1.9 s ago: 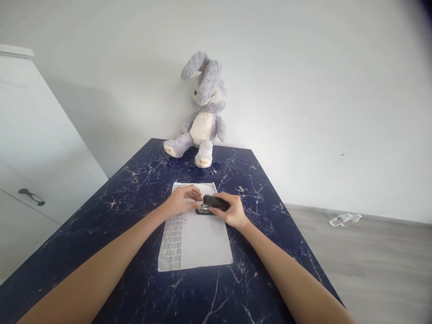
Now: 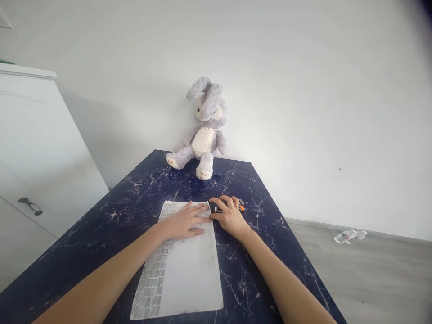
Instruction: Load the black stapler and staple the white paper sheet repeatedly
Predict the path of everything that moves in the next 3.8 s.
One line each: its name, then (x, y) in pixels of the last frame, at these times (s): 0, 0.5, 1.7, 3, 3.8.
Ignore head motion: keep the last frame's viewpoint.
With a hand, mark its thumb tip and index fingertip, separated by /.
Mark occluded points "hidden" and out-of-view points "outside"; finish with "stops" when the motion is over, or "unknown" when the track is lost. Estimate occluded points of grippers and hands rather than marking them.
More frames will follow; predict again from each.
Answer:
white paper sheet: (182, 256) (191, 254) (197, 256) stops
left hand: (205, 233)/(214, 221) (208, 231)/(218, 218) (219, 243)/(228, 227) (218, 241)/(225, 224) (218, 239)/(224, 224)
right hand: (215, 214)/(211, 218) (222, 210)/(217, 214) (220, 204)/(215, 198) (222, 200)/(220, 206) (220, 202)/(220, 207)

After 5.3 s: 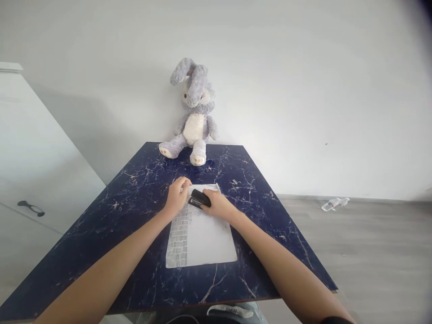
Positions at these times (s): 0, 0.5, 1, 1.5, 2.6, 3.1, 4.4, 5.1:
black stapler: (200, 200) (224, 205) (223, 202) (223, 203) (208, 193) (213, 217) (217, 207) (217, 207)
white paper sheet: (200, 226) (224, 232) (223, 230) stops
left hand: (189, 181)/(192, 187) (203, 192)/(206, 196) (208, 219)/(213, 198) (192, 183)/(207, 187) (195, 186)/(199, 187) (153, 179)/(156, 179) (192, 192)/(193, 194) (187, 194)/(189, 193)
right hand: (203, 206)/(205, 202) (234, 220)/(227, 208) (237, 207)/(226, 202) (235, 205)/(224, 200) (213, 194)/(203, 190) (215, 225)/(216, 216) (218, 212)/(222, 208) (216, 211)/(219, 208)

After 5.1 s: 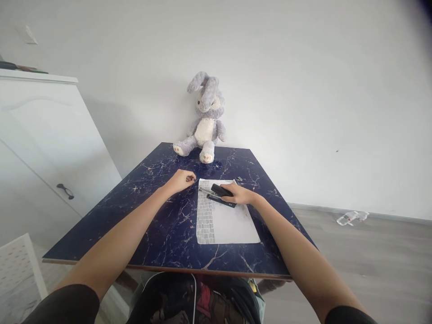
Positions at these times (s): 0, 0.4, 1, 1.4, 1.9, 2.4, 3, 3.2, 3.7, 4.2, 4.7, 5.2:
black stapler: (221, 194) (221, 195) (221, 195) (218, 197) (256, 194) (253, 201) (243, 208) (186, 204) stops
white paper sheet: (225, 212) (225, 212) (225, 212) (225, 212) (225, 212) (225, 212) (225, 212) (221, 212) (216, 213) (171, 209) stops
strip of staples: (191, 178) (200, 185) (195, 186) hidden hidden hidden hidden hidden hidden hidden hidden hidden
left hand: (196, 182)/(197, 182) (208, 191)/(205, 188) (201, 194)/(205, 190) (211, 199)/(214, 192) (213, 199)/(219, 194) (213, 200)/(219, 194) (214, 199)/(219, 194) (217, 204)/(222, 193) (209, 205)/(216, 195) (166, 182)/(171, 179) (163, 181)/(165, 177) (148, 177)/(150, 172)
right hand: (221, 198)/(224, 196) (220, 197)/(222, 196) (219, 197)/(223, 196) (215, 199)/(216, 197) (250, 195)/(253, 193) (244, 196)/(256, 196) (236, 196)/(246, 201) (231, 185)/(237, 195) (236, 183)/(232, 183) (224, 187)/(220, 188) (183, 170)/(179, 169) (165, 173)/(163, 174)

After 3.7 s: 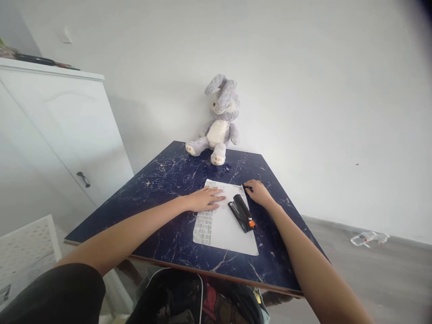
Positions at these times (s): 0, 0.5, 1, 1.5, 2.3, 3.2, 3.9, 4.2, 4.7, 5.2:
black stapler: (242, 213) (242, 213) (242, 213) (242, 213) (226, 214) (225, 199) (220, 196) (220, 197) stops
white paper sheet: (225, 216) (180, 207) (181, 206) (181, 206) (188, 207) (214, 212) stops
left hand: (219, 207)/(226, 198) (178, 180)/(183, 177) (174, 178)/(177, 175) (161, 173)/(162, 168) (192, 193)/(198, 186) (209, 194)/(219, 188) (208, 192)/(214, 186) (207, 176)/(212, 176) (209, 176)/(213, 181) (210, 177)/(214, 182)
right hand: (247, 188)/(242, 187) (234, 190)/(230, 190) (194, 169)/(190, 168) (178, 171)/(175, 172) (213, 204)/(208, 196) (225, 197)/(220, 186) (220, 199)/(218, 191) (220, 194)/(216, 190) (244, 199)/(228, 194) (237, 201)/(225, 198)

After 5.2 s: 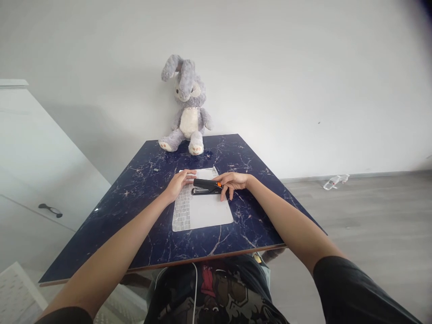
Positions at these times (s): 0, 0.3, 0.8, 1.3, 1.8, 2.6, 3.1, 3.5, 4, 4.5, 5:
black stapler: (207, 186) (207, 187) (207, 187) (203, 175) (201, 174) (207, 167) (201, 186) stops
strip of staples: hidden hidden hidden hidden hidden (187, 176) (184, 170) (199, 181) (199, 179) (232, 165) (231, 166)
left hand: (189, 170)/(195, 173) (188, 169)/(195, 173) (187, 168)/(195, 174) (180, 167)/(184, 168) (189, 170)/(191, 173) (190, 172)/(189, 173) (190, 173)/(190, 165) (202, 186)/(199, 180) (202, 185)/(201, 179) (158, 173)/(157, 169) (160, 175)/(160, 171)
right hand: (221, 185)/(210, 186) (222, 186)/(210, 185) (218, 187)/(209, 187) (211, 179)/(204, 171) (214, 176)/(204, 170) (217, 170)/(211, 163) (204, 191)/(210, 189) (205, 181)/(201, 173) (206, 184)/(199, 183) (237, 165)/(234, 164) (232, 166)/(234, 166)

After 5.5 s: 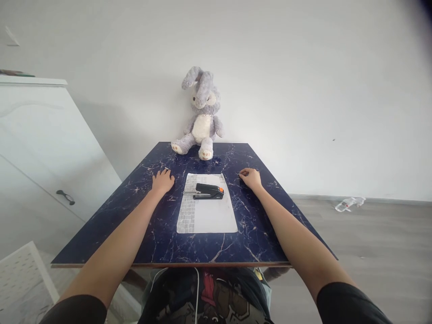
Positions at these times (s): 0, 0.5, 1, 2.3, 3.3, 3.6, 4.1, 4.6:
strip of staples: hidden hidden hidden (180, 182) (188, 179) (189, 181) (190, 190) (189, 190)
left hand: (172, 176)/(171, 171) (169, 177)/(173, 172) (166, 181)/(175, 177) (174, 186)/(183, 180) (193, 181)/(193, 183) (195, 183)/(195, 185) (196, 193)/(193, 195) (196, 195)/(193, 195)
right hand: (241, 175)/(240, 173) (241, 176)/(240, 174) (241, 176)/(239, 173) (240, 175)/(238, 173) (227, 171)/(226, 172) (206, 197)/(201, 185) (209, 196)/(204, 187) (209, 197)/(204, 187)

